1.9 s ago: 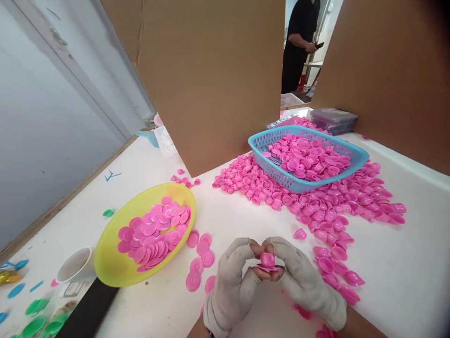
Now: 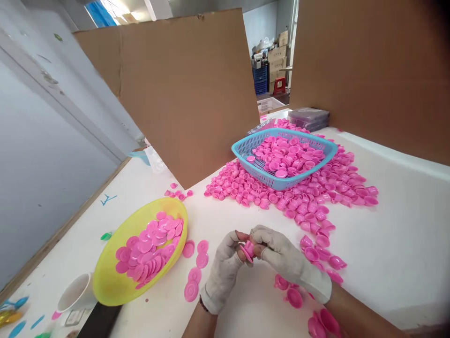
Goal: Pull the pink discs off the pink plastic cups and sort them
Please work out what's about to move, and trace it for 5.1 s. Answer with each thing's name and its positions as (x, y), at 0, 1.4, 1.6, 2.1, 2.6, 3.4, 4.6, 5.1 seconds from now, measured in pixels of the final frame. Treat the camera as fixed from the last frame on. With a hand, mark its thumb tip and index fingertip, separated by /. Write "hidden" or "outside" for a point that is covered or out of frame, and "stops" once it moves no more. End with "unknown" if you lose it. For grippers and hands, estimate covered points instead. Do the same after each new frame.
pink plastic cup: (250, 248) (263, 191) hidden hidden hidden hidden hidden hidden
pink plastic disc: hidden hidden hidden (227, 240) (240, 244) (247, 264) hidden hidden
pink plastic cup: hidden hidden hidden (285, 214) (244, 239) (247, 256) (260, 224) hidden
left hand: (247, 250)/(245, 242) (217, 242)/(220, 239) (204, 246)/(209, 247) (226, 238)/(226, 243) (239, 245)/(243, 239) (247, 264)/(246, 249) (217, 258)/(220, 254) (231, 252)/(231, 256)
right hand: (255, 248)/(259, 260) (277, 217)/(274, 208) (297, 198)/(295, 190) (287, 215)/(283, 217) (251, 243)/(245, 250) (253, 262)/(242, 254) (264, 230)/(267, 233) (269, 220)/(262, 213)

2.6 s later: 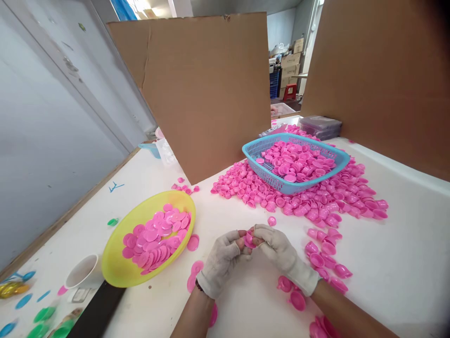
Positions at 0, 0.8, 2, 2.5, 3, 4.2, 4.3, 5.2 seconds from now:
pink plastic disc: (248, 241) (256, 259) hidden hidden hidden hidden hidden hidden
pink plastic cup: (251, 237) (257, 252) (269, 224) hidden hidden hidden hidden hidden
pink plastic cup: (271, 221) (271, 221) hidden (275, 221) (257, 232) (257, 237) (257, 238) (256, 245)
pink plastic disc: hidden hidden hidden (238, 251) (254, 240) (251, 240) (251, 241) (257, 253)
left hand: (248, 241)/(251, 236) (257, 260)/(256, 245) (223, 253)/(226, 249) (238, 248)/(237, 252) (251, 235)/(252, 244) (251, 235)/(254, 228) unknown
right hand: (258, 241)/(252, 248) (262, 258)/(252, 250) (272, 230)/(275, 233) (276, 222)/(270, 214) (263, 236)/(251, 228) (255, 253)/(251, 236) (256, 249)/(252, 237) (266, 250)/(259, 249)

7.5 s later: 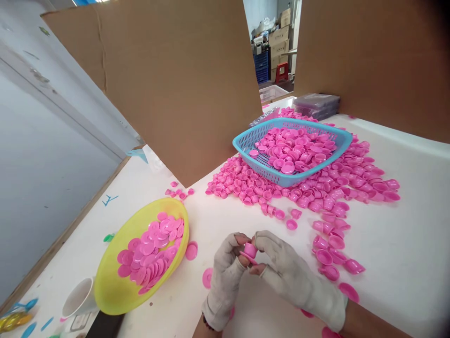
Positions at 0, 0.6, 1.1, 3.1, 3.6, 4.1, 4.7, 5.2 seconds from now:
pink plastic disc: (248, 258) (250, 272) (251, 261) hidden hidden hidden (244, 278) hidden
pink plastic cup: (250, 250) (252, 263) (252, 253) hidden hidden (242, 243) (247, 269) (252, 241)
left hand: (248, 252)/(247, 243) (250, 269)/(249, 261) (245, 256)/(246, 248) unknown
right hand: (256, 266)/(256, 263) (262, 265)/(256, 272) (254, 258)/(261, 260) unknown

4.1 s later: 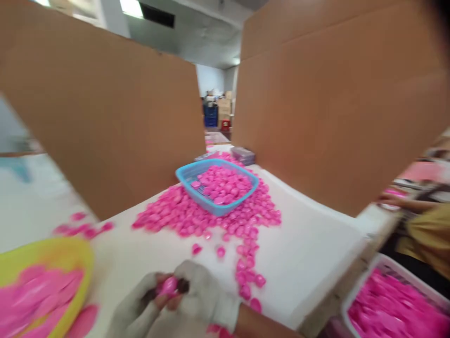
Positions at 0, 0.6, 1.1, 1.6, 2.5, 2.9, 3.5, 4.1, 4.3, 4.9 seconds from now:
pink plastic cup: (169, 286) (170, 314) (182, 280) hidden hidden hidden hidden hidden hidden hidden
pink plastic cup: (196, 249) (196, 249) (196, 249) (198, 262) (174, 287) (176, 287) (172, 294) (209, 217) hidden hidden
pink plastic disc: hidden hidden hidden hidden (176, 292) (177, 295) (171, 305) hidden hidden hidden
pink plastic cup: (221, 252) (221, 252) (221, 252) (221, 252) (221, 252) (221, 252) (221, 252) (221, 252) (221, 252) (180, 280)
pink plastic disc: hidden hidden hidden hidden hidden hidden hidden (199, 306) (202, 306) (174, 296)
right hand: (168, 308)/(171, 294) (180, 312)/(170, 313) (190, 285)/(192, 281) (201, 262)/(191, 266) (181, 286)/(177, 279) (181, 287)/(180, 293) (179, 300)/(179, 307) (212, 239)/(210, 226) (224, 234)/(222, 222) (191, 284)/(183, 295)

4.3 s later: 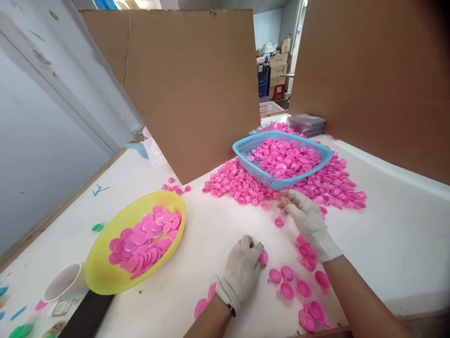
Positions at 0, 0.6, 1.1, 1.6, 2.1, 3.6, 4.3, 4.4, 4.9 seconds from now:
pink plastic cup: (279, 222) (245, 231) (244, 237) (246, 249) (242, 252) hidden hidden hidden hidden
pink plastic disc: (263, 256) (241, 241) (241, 243) (245, 256) (242, 258) hidden hidden hidden hidden
pink plastic disc: hidden hidden hidden hidden hidden (217, 296) (240, 240) (237, 241) (237, 247)
left hand: (258, 262)/(264, 259) (242, 234)/(243, 232) (243, 237)/(242, 235) (248, 257)/(245, 243) (240, 255)/(242, 246) (214, 289)/(219, 285) (240, 238)/(235, 240) (237, 239)/(232, 240) (237, 244)/(232, 245)
right hand: (285, 204)/(281, 192) (253, 237)/(247, 243) (251, 244)/(250, 248) (245, 255)/(244, 255) (253, 252)/(245, 258) (284, 196)/(284, 181) (247, 235)/(251, 243) (244, 240)/(246, 249) (248, 244)/(249, 254)

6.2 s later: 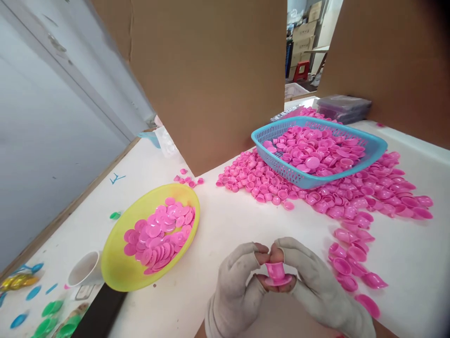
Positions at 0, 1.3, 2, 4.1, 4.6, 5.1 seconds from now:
pink plastic disc: (278, 281) (254, 292) hidden hidden hidden hidden
pink plastic cup: (276, 270) (255, 280) (281, 235) hidden hidden hidden
left hand: (268, 275)/(271, 259) (255, 280)/(250, 280) (230, 302)/(228, 281) (265, 255)/(259, 237) (267, 258)/(264, 242) (260, 247)/(260, 239)
right hand: (283, 270)/(268, 262) (254, 283)/(257, 284) (286, 236)/(286, 235) unknown

